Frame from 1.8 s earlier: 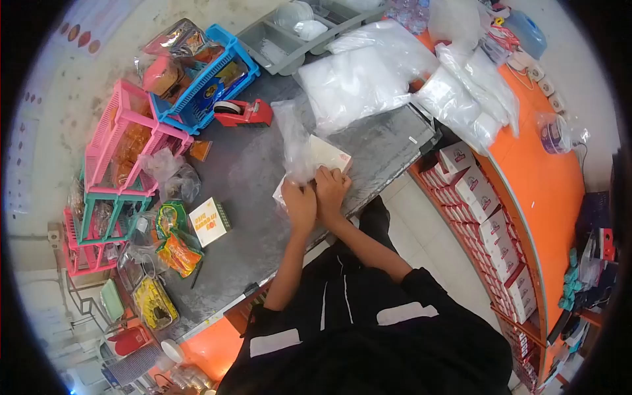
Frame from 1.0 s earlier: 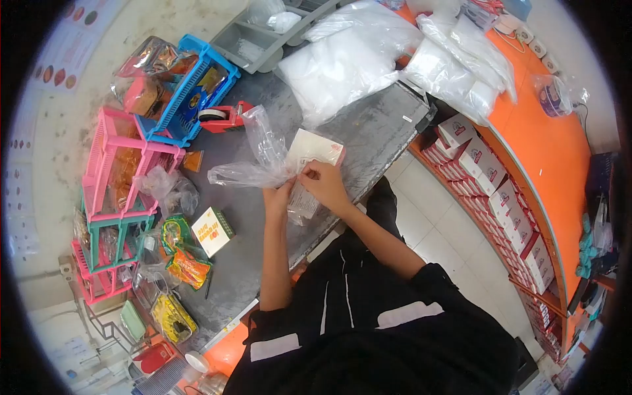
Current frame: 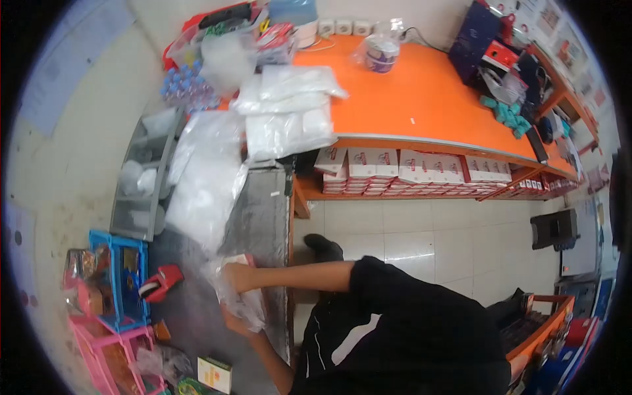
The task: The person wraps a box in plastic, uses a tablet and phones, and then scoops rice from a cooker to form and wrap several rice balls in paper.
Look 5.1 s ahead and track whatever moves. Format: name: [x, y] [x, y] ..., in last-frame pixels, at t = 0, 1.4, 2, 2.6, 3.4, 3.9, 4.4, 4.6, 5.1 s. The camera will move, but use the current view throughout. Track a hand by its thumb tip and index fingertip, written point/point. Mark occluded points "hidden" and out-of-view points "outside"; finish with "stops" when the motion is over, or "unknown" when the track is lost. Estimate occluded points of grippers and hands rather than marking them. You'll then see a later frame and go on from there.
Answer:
clear plastic bag: [235, 291] [271, 210] hidden hidden hidden hidden hidden hidden hidden
left hand: [242, 300]/[223, 298] [271, 190]/[254, 182] [399, 90]/[394, 79] [497, 160]/[501, 150] [578, 228]/[576, 230] unknown
right hand: [236, 293]/[231, 284] [405, 160]/[404, 158] [466, 227]/[465, 229] [489, 261]/[486, 262] [573, 260]/[569, 259] unknown

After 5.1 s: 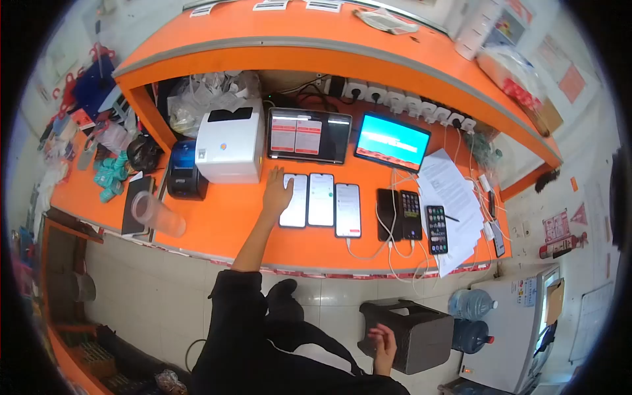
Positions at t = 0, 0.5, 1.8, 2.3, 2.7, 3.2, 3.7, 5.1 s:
left hand: [293, 182]/[282, 170] [297, 165]/[282, 146] outside outside unknown
right hand: [379, 338]/[379, 330] [357, 303]/[358, 295] outside outside unknown

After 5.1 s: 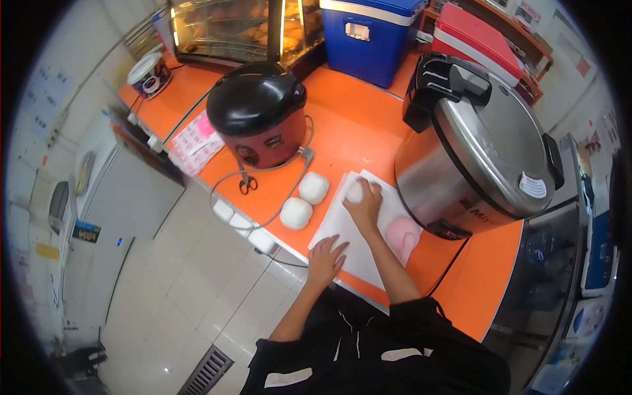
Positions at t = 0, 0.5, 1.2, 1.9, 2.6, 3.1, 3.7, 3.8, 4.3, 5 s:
paper-wrapped rice ball: [357, 193] [343, 150] stops
large rice cooker lid: [494, 133] [494, 133] [573, 123] [599, 172] stops
pink rice scoop: [402, 237] [402, 237] [402, 237] [402, 237] [527, 175] [517, 166] [484, 186] [489, 163] [471, 172] [464, 164]
left hand: [343, 256]/[347, 242] [336, 255]/[344, 239] [334, 256]/[339, 235] [335, 252]/[338, 230] [378, 152]/[377, 138] [420, 73]/[428, 65] [419, 74]/[427, 66] [417, 76]/[423, 67] [418, 77]/[424, 70] [416, 76]/[419, 69]
right hand: [346, 198]/[357, 178] [403, 114]/[393, 95] unknown

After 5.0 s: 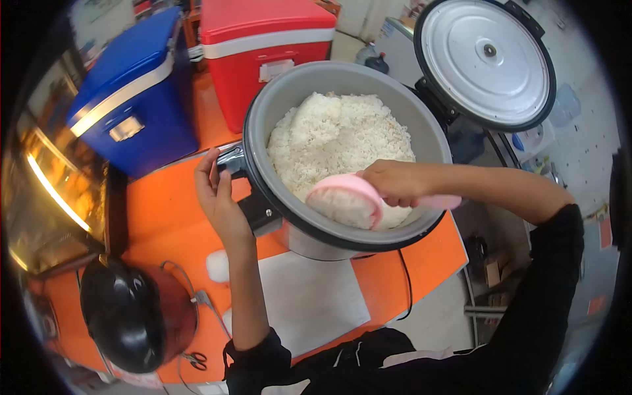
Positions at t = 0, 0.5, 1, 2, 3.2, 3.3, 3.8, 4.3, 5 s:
pink rice scoop: [348, 200] [415, 240] [315, 292] [388, 194] stops
white rice wrapping paper: [311, 299] [311, 299] [311, 299] [319, 306] [321, 306] [321, 306] [323, 310] [319, 310] [320, 316]
scoopful of white rice: [344, 207] [439, 276] [399, 306] [340, 341] [340, 341] [340, 341] [340, 341] [340, 341] hidden
left hand: [222, 171]/[216, 151] [314, 335]/[298, 324] [321, 335]/[286, 321] [305, 341]/[305, 333] [291, 329]/[283, 332] [314, 338]/[298, 334] [358, 336]/[330, 322] stops
right hand: [363, 183]/[366, 199] [418, 250]/[413, 270] [326, 299]/[332, 286] [343, 344]/[340, 339] [362, 301]/[363, 293] [338, 294]/[337, 281] [326, 297]/[314, 288] [307, 289]/[306, 271] [330, 316]/[326, 312]

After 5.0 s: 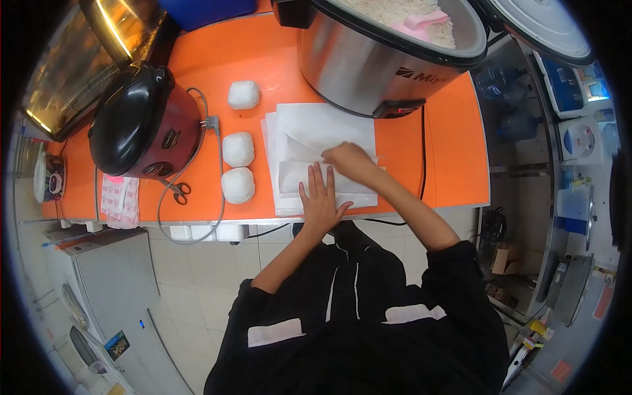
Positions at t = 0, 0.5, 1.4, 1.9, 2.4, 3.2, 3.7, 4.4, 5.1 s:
pink rice scoop: [417, 27] [417, 27] [417, 27] [417, 27] [417, 27] [417, 27] [417, 27] [402, 18] [383, 18]
white rice wrapping paper: [321, 168] [331, 182] [330, 180] [330, 174] [329, 169] [330, 158] [291, 155] [224, 76] [222, 77]
scoopful of white rice: hidden hidden [333, 176] [333, 170] [332, 168] [332, 157] [292, 153] [224, 74] [222, 77]
left hand: [351, 201]/[327, 169] [298, 186]/[286, 172] [314, 193]/[307, 167] [302, 177]/[308, 173] [314, 168]/[332, 155] [332, 179]/[311, 152] [306, 145]/[290, 140] [227, 69]/[196, 65] outside
right hand: [331, 165]/[329, 160] [320, 204]/[326, 178] [341, 201]/[355, 179] [352, 179]/[351, 178] [348, 161]/[344, 157] [332, 157]/[348, 139] [306, 145]/[293, 124] [423, 20]/[417, 11] [394, 8]/[388, 8]

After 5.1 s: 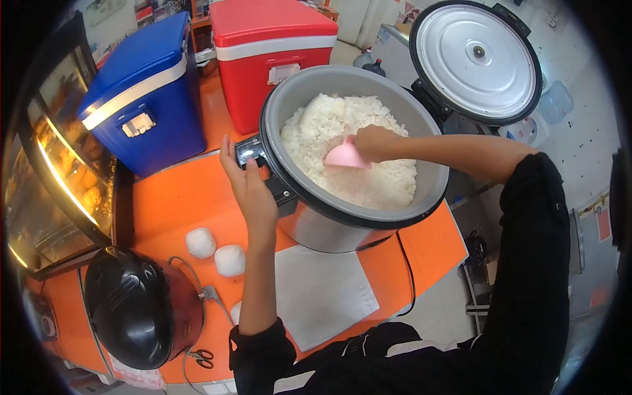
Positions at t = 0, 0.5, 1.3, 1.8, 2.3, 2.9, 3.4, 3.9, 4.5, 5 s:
pink rice scoop: [348, 156] [369, 177] [347, 194] [339, 191] [406, 236] [314, 293] [428, 166] [367, 169] stops
white rice wrapping paper: [322, 295] [322, 295] [322, 295] [322, 295] [322, 295] [322, 295] [322, 295] [326, 300] [329, 310] [324, 302]
scoopful of white rice: hidden [367, 182] [343, 199] [338, 196] [411, 243] [351, 283] [320, 300] [320, 300] [329, 314] [327, 307]
left hand: [249, 157]/[227, 136] [247, 162]/[234, 134] [247, 164]/[245, 139] [244, 163]/[242, 142] [320, 318]/[303, 304] [329, 325]/[295, 314] [316, 347]/[309, 332] [313, 338]/[310, 331] [309, 349]/[320, 337] [298, 323]/[293, 325]
right hand: [362, 149]/[353, 145] [380, 166]/[399, 172] [362, 172]/[375, 190] [369, 177]/[360, 185] [410, 246]/[413, 267] [338, 300]/[335, 293] [459, 220]/[467, 188] [338, 332]/[334, 326] [371, 330]/[363, 327] [365, 296]/[368, 292]

